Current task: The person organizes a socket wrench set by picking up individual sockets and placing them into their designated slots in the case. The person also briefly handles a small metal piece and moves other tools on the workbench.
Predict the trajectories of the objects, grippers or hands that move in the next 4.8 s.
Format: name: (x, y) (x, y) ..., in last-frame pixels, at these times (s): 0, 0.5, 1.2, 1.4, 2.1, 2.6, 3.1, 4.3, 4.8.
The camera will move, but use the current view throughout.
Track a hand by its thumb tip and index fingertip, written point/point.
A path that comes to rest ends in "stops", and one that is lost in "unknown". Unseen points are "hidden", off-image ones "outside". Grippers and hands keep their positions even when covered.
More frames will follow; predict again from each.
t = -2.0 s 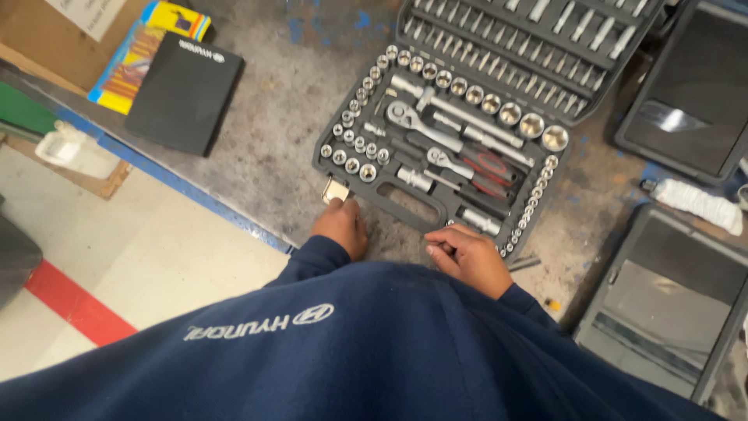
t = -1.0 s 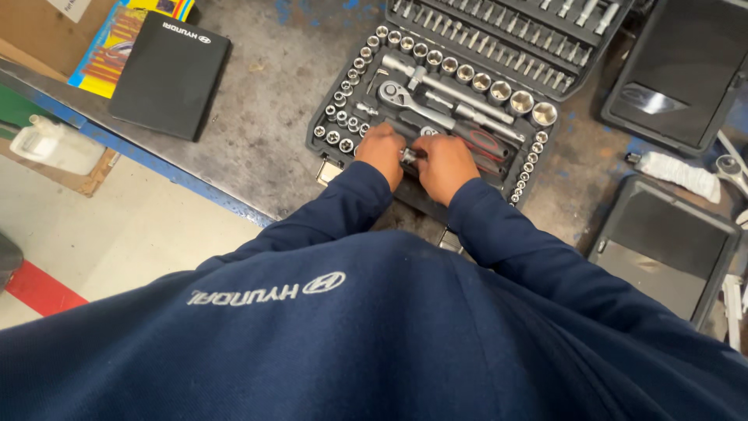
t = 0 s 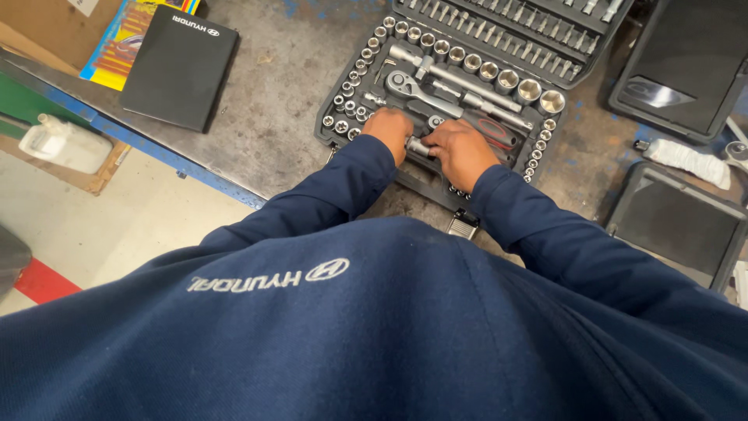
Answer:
long chrome socket: (418, 147) (411, 130) hidden hidden hidden hidden (417, 170) stops
left hand: (398, 141)/(408, 134) (376, 123)/(385, 119) (420, 177)/(422, 142) (421, 180)/(422, 145) (419, 174)/(422, 142) (408, 158)/(413, 134) (365, 215)/(369, 199) (382, 215)/(387, 205) (404, 222)/(407, 213)
right hand: (433, 153)/(427, 142) (441, 149)/(417, 141) (487, 140)/(485, 132) (504, 161)/(504, 152) (526, 193)/(521, 182) (503, 195)/(464, 177) (497, 204)/(455, 187) (507, 200)/(471, 166) (490, 213)/(458, 193)

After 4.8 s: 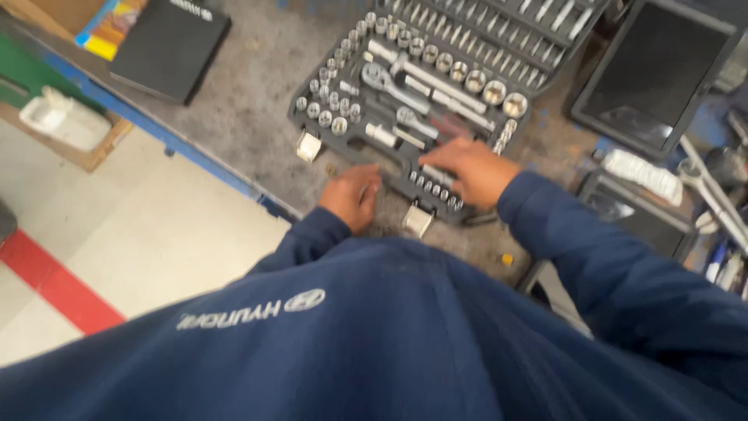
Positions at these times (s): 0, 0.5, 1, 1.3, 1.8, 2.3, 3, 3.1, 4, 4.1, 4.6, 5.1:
tablet in black rugged case: (625, 222) (625, 222) (625, 222) (625, 222) (625, 222) (625, 222) (625, 222) (604, 270) (627, 243) (646, 223) (627, 139) (638, 138)
left hand: (371, 200)/(375, 192) (384, 199)/(389, 193) (389, 206)/(392, 200) (393, 206)/(394, 201) (398, 201)/(396, 199) (425, 193)/(425, 186) (440, 204)/(438, 169) (441, 205)/(436, 174) (450, 195)/(443, 169) (452, 193)/(444, 167) (449, 203)/(442, 174) (480, 189)/(471, 158)
right hand: (450, 195)/(421, 173) (452, 192)/(418, 172) (450, 198)/(421, 177) (452, 193)/(420, 174) (456, 191)/(420, 172) (462, 225)/(458, 192) (650, 284)/(697, 292) (650, 294)/(685, 306) (688, 284)/(662, 303) (707, 262)/(679, 275) (677, 159)/(659, 172) (634, 244)/(634, 245)

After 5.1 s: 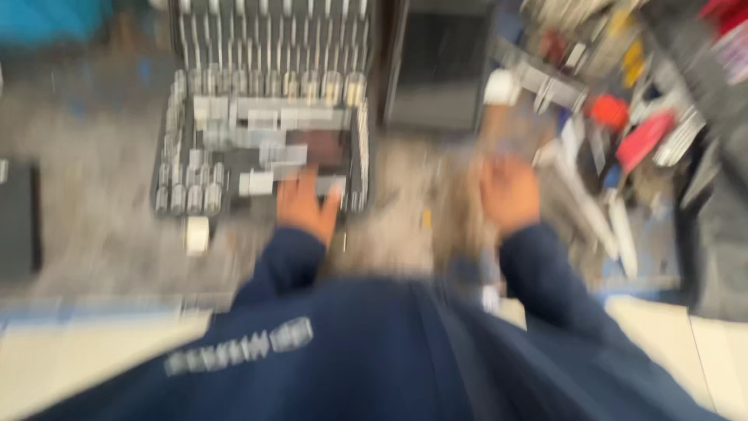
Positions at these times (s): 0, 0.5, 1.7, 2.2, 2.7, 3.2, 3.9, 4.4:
metal two-leg puller tool: hidden hidden (694, 81) (646, 94) (673, 98) outside (669, 173) outside
left hand: (340, 195)/(317, 173) (442, 209)/(426, 194) (568, 245)/(561, 241) (550, 233)/(546, 231) (557, 223)/(552, 222) (546, 147)/(514, 135) (551, 120)/(520, 145) (557, 141)/(544, 162)
right hand: (480, 168)/(484, 168) (619, 213)/(629, 209) (603, 117)/(611, 103) (595, 124)/(603, 125) (616, 120)/(615, 134) (704, 130)/(679, 142) (625, 196)/(619, 216) (597, 37)/(580, 64)

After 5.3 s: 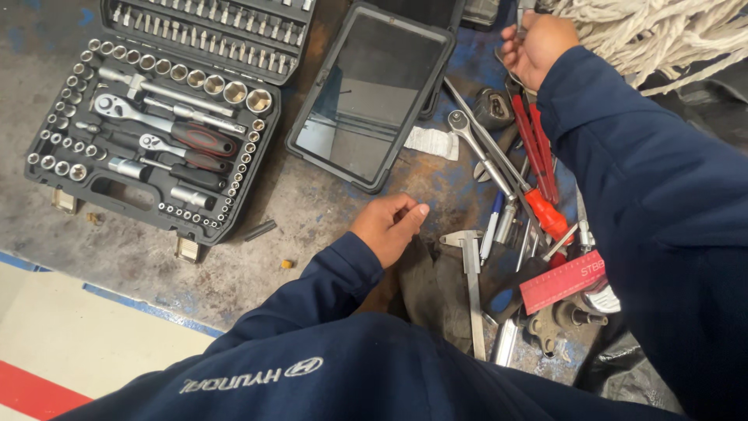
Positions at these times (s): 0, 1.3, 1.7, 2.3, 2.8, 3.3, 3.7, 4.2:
metal two-leg puller tool: (518, 21) (507, 38) stops
small dark rounded object: (493, 109) (493, 101) (506, 57) outside hidden hidden hidden hidden
slim chrome ratchet wrench: (482, 154) (482, 154) (482, 154) (482, 154) (482, 154) (501, 146) (525, 66) hidden
left hand: (426, 209)/(420, 222) (428, 216)/(421, 230) (435, 230)/(430, 237) (440, 239)/(437, 241) (459, 257)/(452, 257) (430, 280)/(425, 279) (426, 278)/(419, 279) (413, 268)/(408, 270)
right hand: (529, 13)/(517, 25) (501, 123)/(482, 78) (539, 42)/(533, 19) (520, 2)/outside (511, 175)/(518, 153) (509, 176)/(514, 183) (525, 99)/(515, 115) (538, 34)/(531, 52)

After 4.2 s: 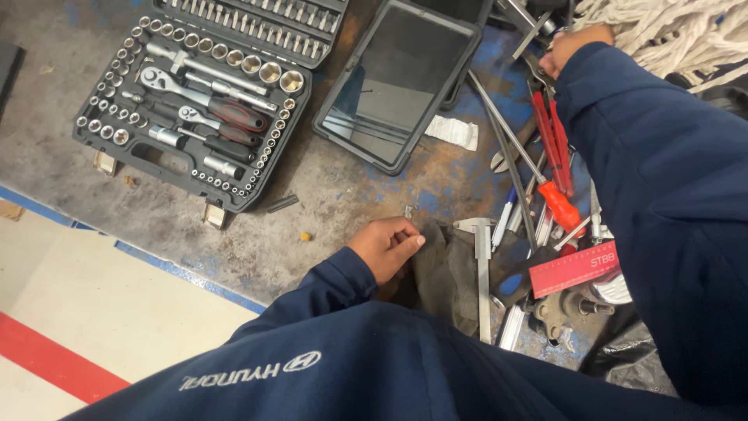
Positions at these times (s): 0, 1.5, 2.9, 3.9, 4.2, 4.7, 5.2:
red-handled pliers: (550, 126) (555, 131) (566, 59) (547, 88) stops
long dark metal file: (510, 164) (510, 164) (510, 164) (505, 134) (506, 130) (611, 53) (561, 49)
left hand: (420, 242)/(415, 246) (439, 253)/(433, 254) (423, 248)/(419, 250) (434, 260)/(429, 261) (434, 261)/(428, 261) (432, 257)/(427, 257) (426, 248)/(421, 248)
right hand: (549, 32)/(541, 50) (568, 145)/(585, 159) (539, 82)/(569, 74) (530, 187)/(552, 179) (542, 184)/(552, 179) (601, 78)/(590, 90) (562, 89)/(577, 92)

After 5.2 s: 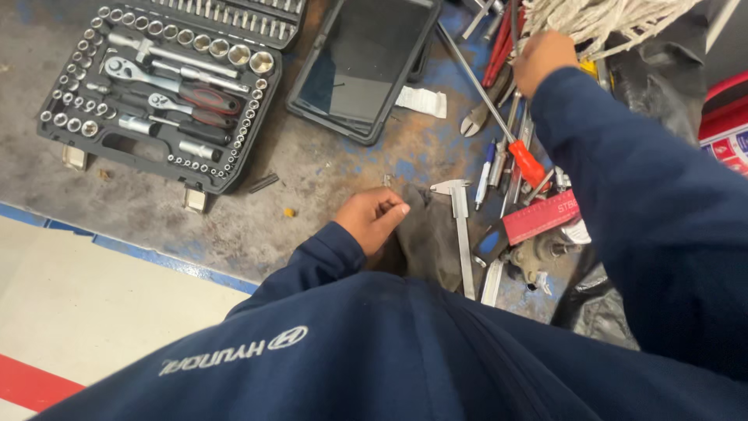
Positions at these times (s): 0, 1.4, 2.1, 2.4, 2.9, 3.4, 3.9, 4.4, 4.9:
long dark metal file: (515, 26) (507, 70) (507, 70) (507, 70) (507, 70) hidden hidden hidden hidden
slim metal tool with dark handle: (505, 143) hidden hidden (475, 152) (494, 164) (514, 73) hidden hidden hidden
left hand: (409, 217)/(405, 219) (426, 229)/(421, 230) (422, 227)/(418, 229) (423, 219)/(418, 222) (424, 221)/(420, 224) (420, 217)/(416, 220) (408, 215)/(404, 217) (435, 211)/(432, 213) (430, 234)/(432, 216)
right hand: (522, 65)/(536, 67) (477, 182)/(496, 176) (493, 187)/(489, 178) (476, 150)/(490, 167) (488, 157)/(497, 176) (513, 76)/(528, 88) (508, 40)/(533, 36) (494, 167)/(510, 157) (458, 219)/(465, 216)

